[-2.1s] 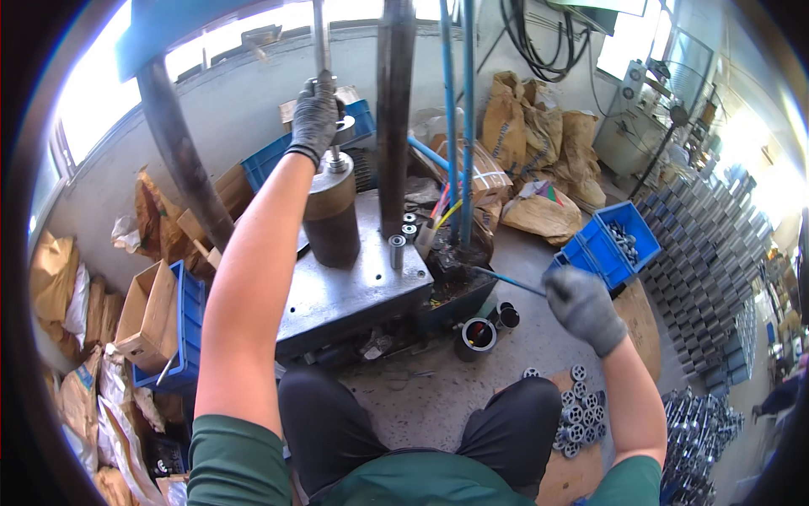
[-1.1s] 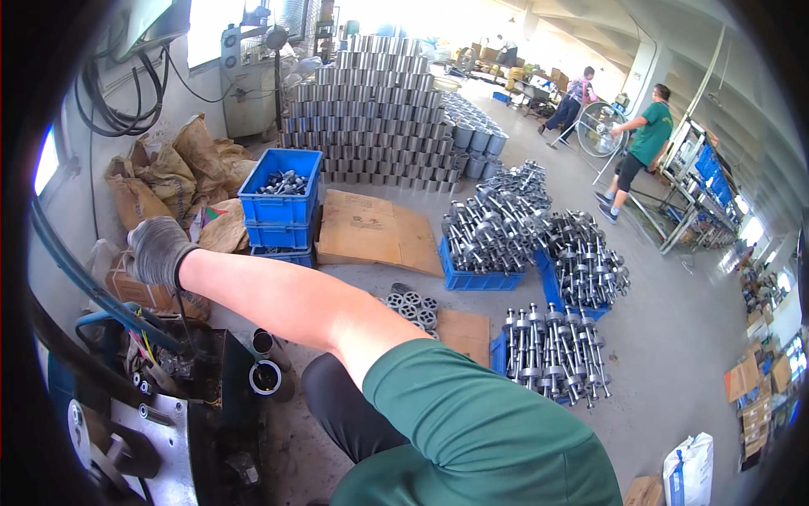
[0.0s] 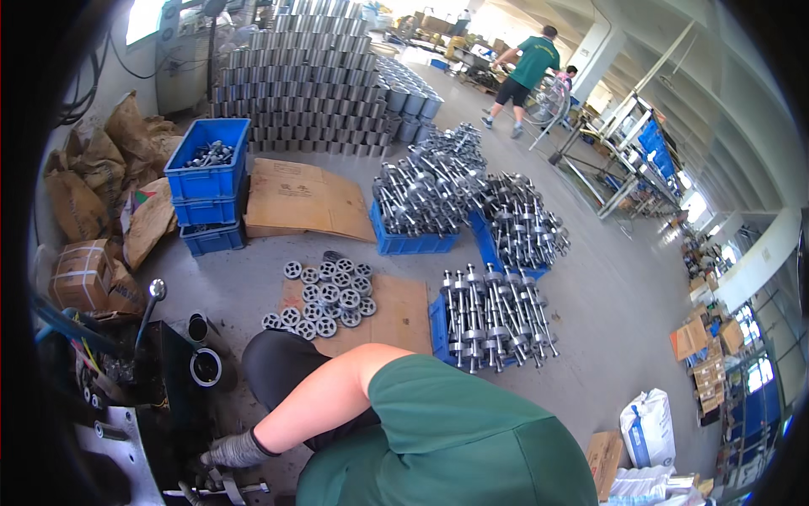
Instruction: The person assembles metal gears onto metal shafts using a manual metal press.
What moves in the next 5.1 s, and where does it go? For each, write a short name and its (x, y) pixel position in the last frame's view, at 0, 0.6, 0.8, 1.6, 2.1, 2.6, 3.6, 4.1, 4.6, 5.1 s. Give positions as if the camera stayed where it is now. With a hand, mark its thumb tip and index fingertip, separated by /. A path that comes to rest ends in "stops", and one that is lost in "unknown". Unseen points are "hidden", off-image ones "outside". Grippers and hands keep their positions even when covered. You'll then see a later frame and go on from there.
steel shaft with fitted gear: (227, 488) (203, 436) (196, 422) (196, 436) (202, 430) (202, 420) (216, 422) (252, 310) (482, 264) (474, 304)
left hand: (174, 490)/(187, 466) (169, 427)/(173, 411) (174, 423)/(171, 411) (173, 417)/(174, 407) (178, 412)/(170, 403) (172, 426)/(170, 408) (201, 430)/(195, 412) (216, 414)/(189, 396) (222, 422)/(201, 401) (218, 441)/(198, 420)
right hand: (200, 463)/(206, 467) (201, 414)/(206, 433) (200, 410)/(205, 428) (207, 430)/(214, 427) (213, 430)/(217, 424) (208, 414)/(215, 415) (198, 406)/(202, 428) (236, 261)/(232, 288) (466, 233)/(470, 232) (464, 280)/(474, 277)

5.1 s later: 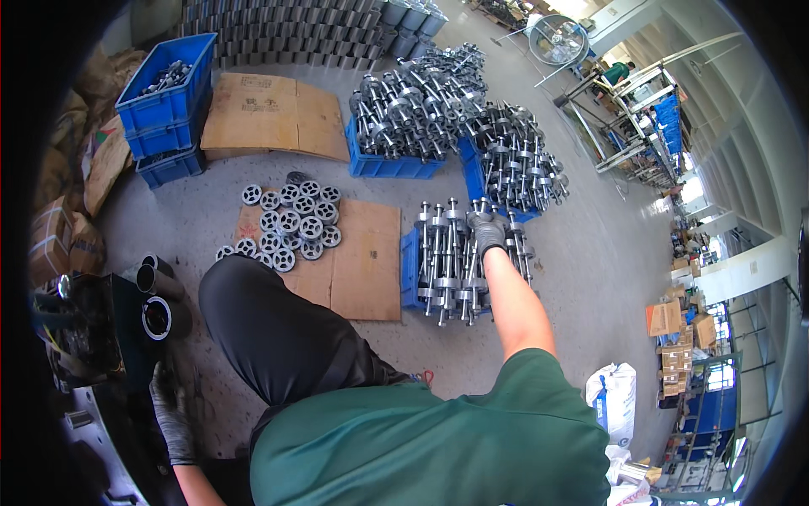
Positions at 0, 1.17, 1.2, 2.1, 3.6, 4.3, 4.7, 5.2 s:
left hand: (179, 387)/(160, 364) (196, 377)/(184, 347) (196, 376)/(184, 346) (195, 382)/(187, 354) (200, 386)/(192, 368) (187, 387)/(182, 366) (136, 468)/(128, 460) outside
right hand: (471, 217)/(483, 216) (477, 242)/(487, 238) (477, 242)/(487, 237) (477, 242)/(488, 240) (480, 245)/(488, 243) (431, 224)/(447, 219) (162, 286)/(159, 274) (165, 318)/(169, 311)

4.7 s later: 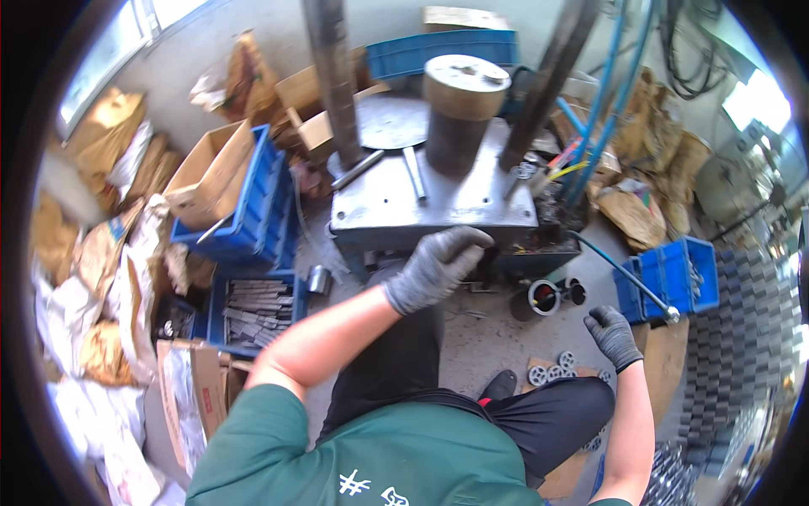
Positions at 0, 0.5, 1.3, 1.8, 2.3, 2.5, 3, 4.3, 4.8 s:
stepped steel shaft: hidden hidden hidden hidden (251, 326) (249, 326) (302, 241) (561, 262) (527, 248)
left hand: (480, 254)/(486, 245) (273, 310)/(267, 312) (282, 330)/(278, 320) (270, 329)/(264, 326) (272, 325)/(266, 320) (266, 316)/(263, 313) (333, 288)/(338, 277) (503, 176)/(507, 167) (496, 211)/(505, 193)
right hand: (588, 321)/(593, 315) (559, 312)/(558, 311) (577, 320)/(574, 319) (563, 319)/(561, 320) (559, 305)/(560, 298) (547, 279)/(547, 267) (495, 276)/(491, 253) (554, 251)/(548, 254) (529, 253)/(523, 263)

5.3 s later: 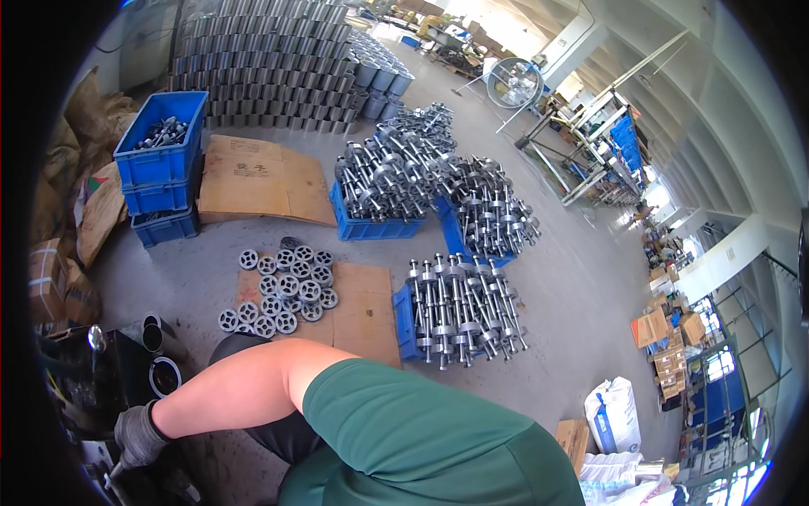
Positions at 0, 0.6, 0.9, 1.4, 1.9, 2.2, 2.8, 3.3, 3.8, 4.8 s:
stepped steel shaft: (126, 460) (118, 460) (123, 469) (121, 462) (128, 464) (157, 453) (153, 460) outside hidden hidden
left hand: (113, 454)/(101, 450) (137, 476)/(125, 469) (132, 501)/(121, 483) (125, 477)/(116, 461) (126, 478)/(120, 463) (140, 468)/(133, 453) (153, 481)/(140, 471) unknown
right hand: (135, 465)/(143, 451) (132, 473)/(135, 457) (135, 487)/(124, 465) (135, 475)/(127, 461) (141, 468)/(136, 451) (163, 452)/(158, 446) (133, 454)/(128, 446) unknown

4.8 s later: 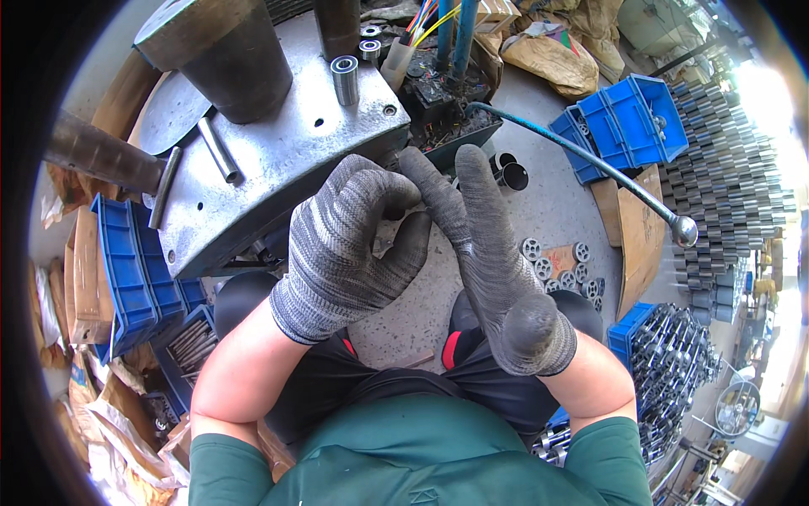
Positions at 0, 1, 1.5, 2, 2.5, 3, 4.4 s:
stepped steel shaft: hidden hidden (381, 238) (497, 208) (584, 339) (562, 343) hidden
round metal gear: hidden hidden hidden hidden (579, 315) (579, 315) (535, 281)
left hand: (415, 216)/(413, 200) (407, 218)/(421, 193) (354, 148)/(375, 134) (409, 164)/(416, 153) (395, 246)/(402, 232) (378, 263)/(386, 249) (365, 272)/(366, 253)
right hand: (553, 338)/(461, 144) (592, 241)/(524, 101) (413, 224)/(412, 167) (484, 221)/(482, 198) (583, 322)/(580, 324) (575, 342)/(569, 342) (498, 273)/(514, 273)

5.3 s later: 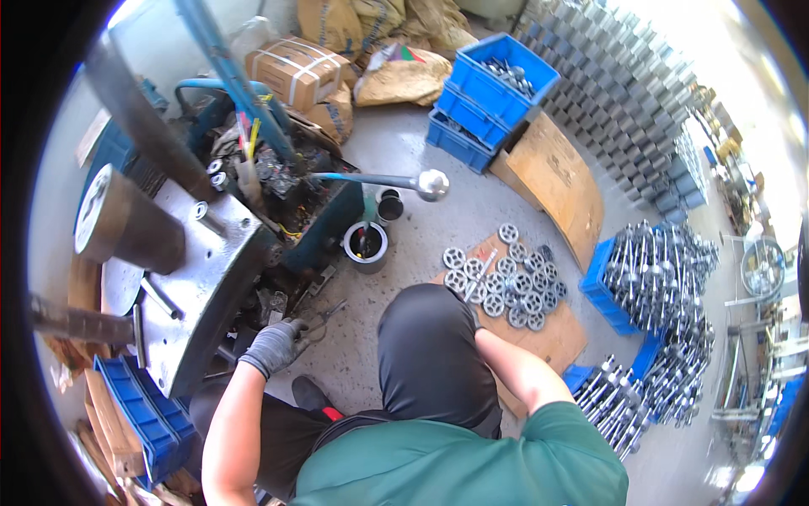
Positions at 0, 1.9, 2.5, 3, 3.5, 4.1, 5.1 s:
blue press lever with ball knob: (377, 180) (338, 185) (334, 188) (334, 183) (325, 192) (353, 218) (348, 217)
stepped steel shaft: (478, 281) (222, 307) (153, 300) (62, 203) (83, 170) (77, 166) (78, 164)
steel sleeve tube: (159, 296) (159, 296) (94, 250) hidden hidden hidden hidden
round metal gear: hidden (193, 394) (126, 408) (72, 226) (89, 196) stops
left hand: (309, 341)/(304, 327) (235, 301)/(253, 307) (175, 303)/(175, 294) (75, 193)/(74, 193) (98, 165)/(97, 165) (83, 160)/(90, 159) (83, 168)/(81, 160)
right hand: (450, 303)/(447, 300) (399, 173)/(388, 166) (355, 197)/(371, 173) (350, 195)/(368, 160) (367, 215)/(357, 193) (416, 281)/(415, 267) (403, 264)/(418, 256)

